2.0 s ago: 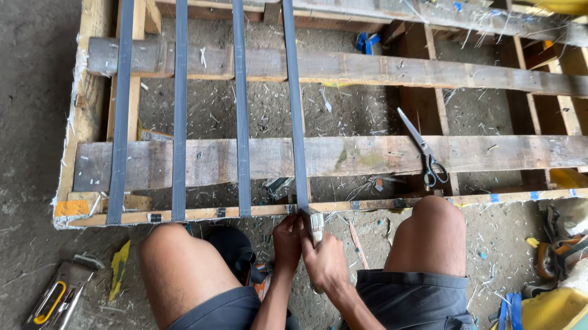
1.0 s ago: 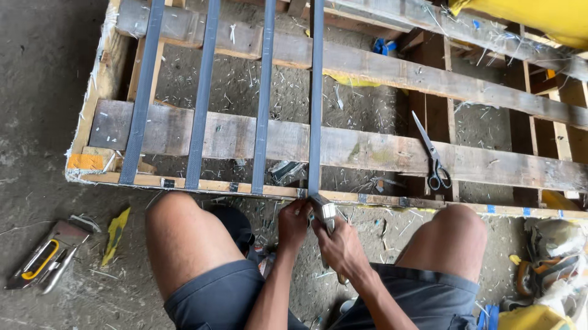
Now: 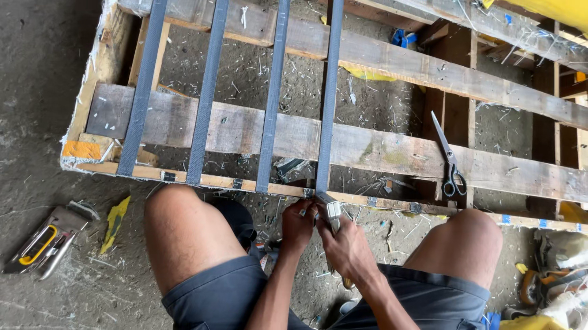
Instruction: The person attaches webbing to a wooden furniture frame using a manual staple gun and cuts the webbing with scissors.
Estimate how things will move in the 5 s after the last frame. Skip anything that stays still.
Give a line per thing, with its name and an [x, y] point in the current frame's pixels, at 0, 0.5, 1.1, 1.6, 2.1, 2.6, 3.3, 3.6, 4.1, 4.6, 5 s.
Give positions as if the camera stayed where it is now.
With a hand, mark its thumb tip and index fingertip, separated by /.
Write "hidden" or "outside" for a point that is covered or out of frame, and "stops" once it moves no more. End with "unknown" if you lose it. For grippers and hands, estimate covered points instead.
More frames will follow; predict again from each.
silver staple gun with yellow grip: [333, 220] [343, 222] [337, 214] [341, 221] [336, 207] [381, 149] [381, 155] stops
black-handled scissors: [448, 158] [448, 158] [448, 158] [448, 158] [448, 158] [448, 158] [438, 152] [453, 166] [399, 215] [375, 203] [377, 203]
long loose gray webbing strap: [321, 187] [319, 193] [322, 187] [323, 186] [323, 179] [315, 206] [314, 218] stops
left hand: [316, 206]/[318, 203] [318, 206]/[320, 203] [319, 202]/[323, 198] [318, 202]/[324, 203] [318, 197]/[324, 197] [317, 197]/[320, 201] [314, 201]/[319, 207] [315, 198]/[319, 201] [311, 194]/[319, 201] stops
right hand: [323, 223]/[326, 235] [333, 221]/[336, 239] [328, 219]/[330, 234] [334, 219]/[334, 236] [329, 210]/[327, 222] [366, 177]/[386, 149] [441, 177]/[447, 167] [457, 176]/[454, 177] [415, 225]/[404, 219] [390, 212]/[384, 205] [391, 214]/[386, 206]

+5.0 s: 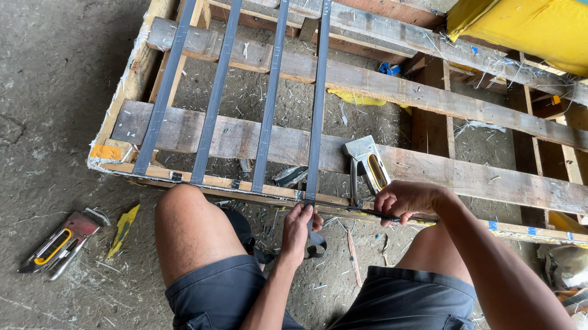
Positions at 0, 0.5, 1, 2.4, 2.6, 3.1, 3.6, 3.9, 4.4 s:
black-handled scissors: [366, 212] [365, 211] [402, 197] [526, 180] stops
long loose gray webbing strap: [313, 234] [314, 234] [311, 232] [361, 172] [366, 192] [361, 168] [384, 188] [383, 182] [363, 187]
left hand: [309, 206]/[316, 214] [309, 207]/[317, 214] [316, 209]/[321, 214] [359, 178]/[357, 172] [366, 220]/[365, 220] [346, 209]/[346, 186] [371, 153]/[361, 145] [363, 246]/[369, 217] [356, 157]/[366, 143]
right hand: [384, 225]/[379, 219] [375, 222]/[371, 217] [404, 207]/[398, 203] [370, 143]/[365, 146] [371, 144]/[365, 146] [405, 128]/[400, 123] [355, 225]/[343, 217] [401, 178]/[407, 148] [357, 242]/[350, 207]

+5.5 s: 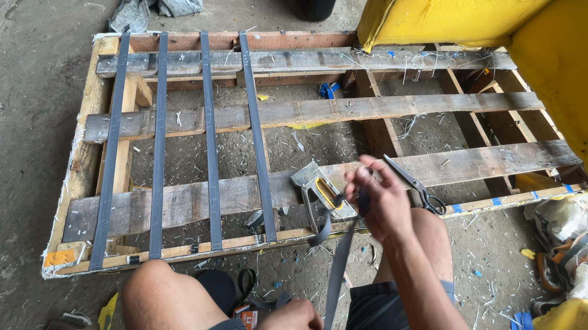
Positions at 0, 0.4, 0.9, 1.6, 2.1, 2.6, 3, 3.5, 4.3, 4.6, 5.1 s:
silver staple gun with yellow grip: [322, 192] [322, 192] [322, 192] [322, 192] [322, 192] [322, 192] [321, 178] [293, 114] [313, 83] [327, 76] [329, 8]
long loose gray webbing strap: [344, 248] [355, 238] [326, 246] [305, 245] [280, 224] [274, 206] [275, 193] [282, 193] [285, 146] [256, 213] [272, 156]
left hand: [321, 320]/[316, 308] [331, 312]/[314, 265] [321, 235]/[332, 232] [298, 206]/[311, 205] [270, 148]/[285, 152] [267, 111]/[282, 108] [280, 134]/[289, 131] [287, 144]/[289, 148] [279, 145]/[275, 137] [268, 153]/[266, 144] [293, 107]/[289, 114]
right hand: [364, 172]/[361, 160] [343, 162]/[340, 139] [309, 204]/[317, 175] [314, 293]/[324, 250] [308, 293]/[310, 262] [325, 242]/[332, 220] [299, 210]/[319, 188] [304, 216]/[323, 195] [315, 221]/[324, 199] [334, 197]/[338, 199] [343, 124]/[356, 133]

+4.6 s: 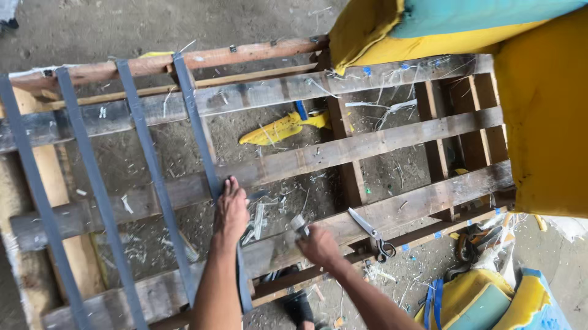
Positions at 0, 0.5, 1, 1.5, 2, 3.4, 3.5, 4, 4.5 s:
silver staple gun with yellow grip: [303, 231] [313, 144] [305, 120] [304, 120] outside [201, 1] outside [209, 4] outside
long loose gray webbing strap: [242, 270] [251, 232] [265, 179] [260, 140] [245, 74] stops
left hand: [244, 202]/[240, 191] [265, 162]/[261, 168] [241, 71]/[241, 79] [238, 64]/[237, 74] [238, 71]/[241, 84] [245, 79]/[242, 84] [250, 79]/[242, 84] [242, 72]/[242, 83] [248, 80]/[241, 83]
right hand: [304, 244]/[307, 240] [313, 164]/[324, 169] [313, 158]/[326, 164] [316, 160]/[330, 170] [258, 74]/[265, 87] [245, 71]/[258, 83] [240, 67]/[252, 80] [251, 70]/[260, 84] [244, 69]/[255, 81]

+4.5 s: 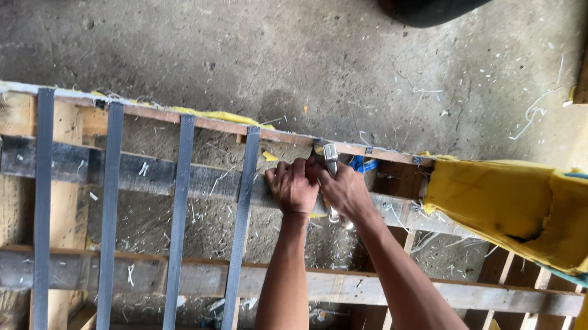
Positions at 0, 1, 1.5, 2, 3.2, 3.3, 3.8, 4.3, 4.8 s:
silver staple gun with yellow grip: [329, 165] [335, 169] [330, 167] [350, 202] [351, 203] [351, 203] [349, 199] [350, 193] [323, 193]
long loose gray webbing strap: [316, 156] [316, 157] [317, 155] [313, 161] [304, 211] stops
left hand: [314, 167]/[304, 166] [315, 161]/[305, 170] [315, 168]/[306, 169] [316, 157]/[304, 164] [303, 227]/[298, 228] [300, 233]/[298, 236] [293, 238]/[290, 248] [294, 234]/[293, 246] [298, 231]/[297, 246]
right hand: [319, 167]/[323, 177] [319, 166]/[323, 171] [316, 168]/[318, 179] [339, 196]/[339, 212] [338, 186]/[344, 203] [338, 186]/[346, 202] [337, 184]/[345, 201] [342, 179]/[346, 196] [312, 189]/[317, 202]

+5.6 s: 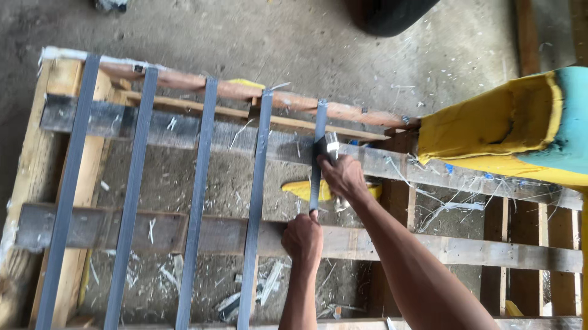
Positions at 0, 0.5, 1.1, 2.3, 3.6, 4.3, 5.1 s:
silver staple gun with yellow grip: [331, 159] [331, 163] [329, 171] [329, 183] [327, 250] [321, 251] [321, 274]
long loose gray webbing strap: [315, 188] [316, 191] [317, 195] [315, 198] [316, 218] [316, 220] [312, 232]
left hand: [314, 211]/[311, 227] [315, 207]/[313, 225] [317, 208]/[315, 223] [317, 209]/[312, 226] [309, 269]/[314, 271] [313, 271]/[317, 275] [308, 271]/[314, 278]
right hand: [323, 155]/[330, 174] [323, 159]/[329, 171] [318, 172]/[331, 190] [319, 183]/[327, 200] [319, 252]/[326, 261] [313, 257]/[322, 270] [312, 278]/[319, 293]

